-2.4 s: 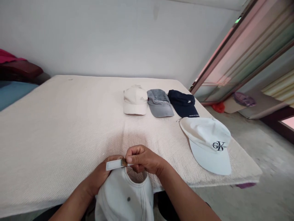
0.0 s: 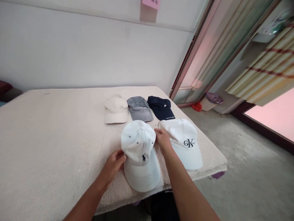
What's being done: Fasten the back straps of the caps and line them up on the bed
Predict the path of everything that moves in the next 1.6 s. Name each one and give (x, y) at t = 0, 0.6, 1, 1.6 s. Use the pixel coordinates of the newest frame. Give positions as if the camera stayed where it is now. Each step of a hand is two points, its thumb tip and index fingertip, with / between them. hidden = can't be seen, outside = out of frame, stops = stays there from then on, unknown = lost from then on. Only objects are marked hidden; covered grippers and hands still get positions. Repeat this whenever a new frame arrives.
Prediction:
left hand: (127, 154)/(128, 151) (111, 155)/(113, 157) (98, 156)/(97, 145) (39, 171)/outside
right hand: (153, 132)/(153, 130) (111, 162)/(105, 163) (116, 154)/(113, 143) (96, 146)/(108, 119)

